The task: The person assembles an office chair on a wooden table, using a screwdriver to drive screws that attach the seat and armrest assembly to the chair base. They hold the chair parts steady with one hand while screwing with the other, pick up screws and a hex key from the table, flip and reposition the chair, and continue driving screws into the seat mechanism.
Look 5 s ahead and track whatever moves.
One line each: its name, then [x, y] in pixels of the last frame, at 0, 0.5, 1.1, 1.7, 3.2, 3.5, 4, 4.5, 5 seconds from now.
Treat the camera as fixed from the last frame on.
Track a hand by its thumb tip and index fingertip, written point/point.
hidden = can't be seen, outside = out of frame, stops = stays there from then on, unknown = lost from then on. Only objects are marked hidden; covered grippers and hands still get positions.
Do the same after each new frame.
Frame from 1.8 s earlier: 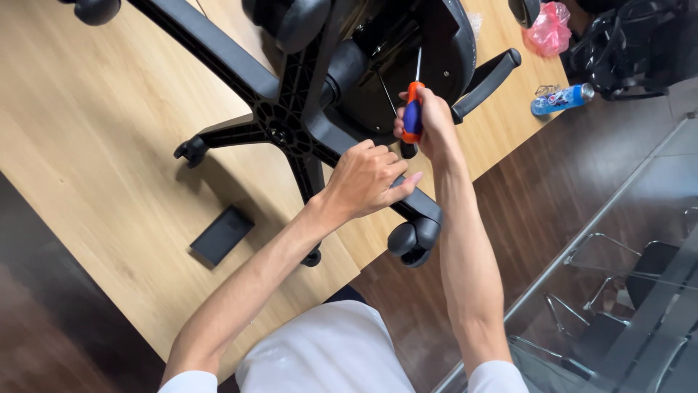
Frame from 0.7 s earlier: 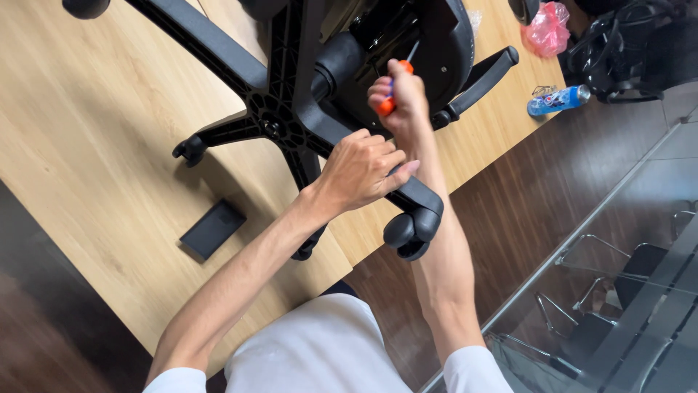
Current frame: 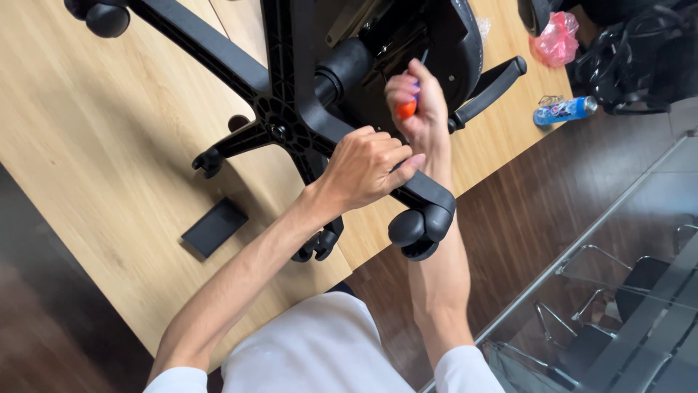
orange and blue screwdriver: [412, 91] [404, 88] [396, 87] [404, 70] [405, 81] [403, 86] stops
left hand: [420, 158]/[393, 167] [416, 160]/[390, 167] [413, 152]/[390, 160] [402, 82]/[384, 76] [420, 91]/[383, 90] [428, 97]/[392, 83] [428, 107]/[397, 90] [428, 116]/[401, 92] [426, 105]/[389, 91]
right hand: [412, 60]/[409, 78] [418, 65]/[396, 72] [413, 64]/[392, 70] [421, 53]/[395, 59] [417, 63]/[395, 66] [411, 67]/[393, 67] [407, 75]/[389, 79] [404, 72]/[383, 80] [421, 68]/[396, 66]

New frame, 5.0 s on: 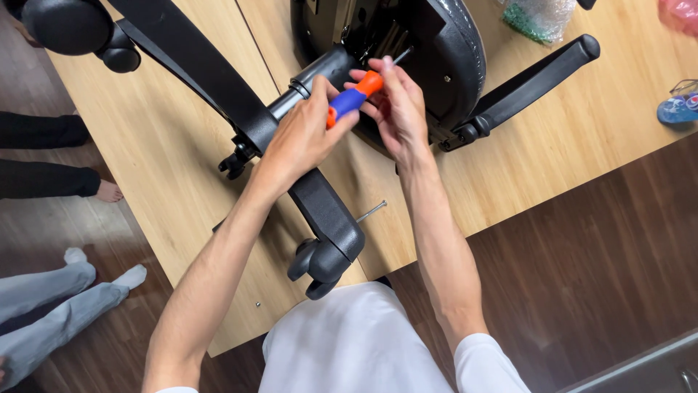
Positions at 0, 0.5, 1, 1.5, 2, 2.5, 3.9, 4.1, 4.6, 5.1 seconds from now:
orange and blue screwdriver: [361, 92] [365, 86] [362, 86] [332, 104] [235, 154] [178, 246] [151, 94] [184, 64] [209, 45] [221, 40]
black office chair with five-leg wheeled base: [294, 96] [294, 96] [294, 96] [294, 96] [294, 96] [294, 96] [294, 96] [294, 96] outside [299, 3]
small dark screw: hidden hidden [410, 54] [398, 87] hidden hidden [222, 132] stops
left hand: [364, 110]/[335, 96] [353, 98]/[330, 102] [347, 93]/[328, 106] [315, 107]/[301, 110] [201, 170]/[206, 157] [153, 254]/[160, 244] [125, 115]/[125, 86] [125, 70]/[121, 35] outside outside
right hand: [388, 62]/[371, 63] [388, 60]/[370, 54] [413, 61]/[385, 55] [408, 74]/[384, 77] [385, 185]/[387, 175] [325, 251]/[327, 250] [168, 99]/[161, 101] [177, 66]/[184, 66] [192, 48]/[210, 52] [205, 45]/[220, 48]

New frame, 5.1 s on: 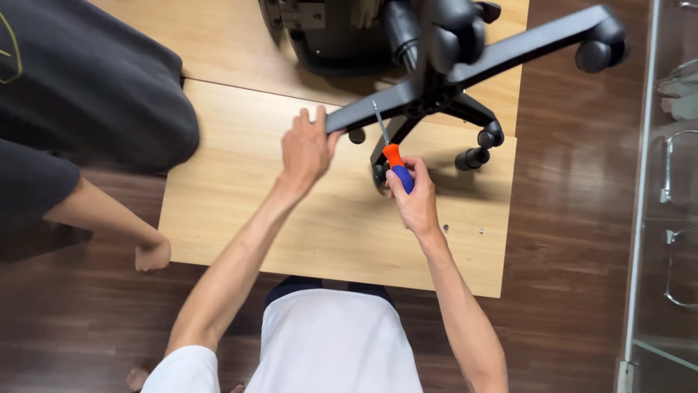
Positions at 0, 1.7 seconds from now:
orange and blue screwdriver: [394, 157] [452, 147]
right hand: [388, 173]/[396, 164] [450, 158]/[462, 158]

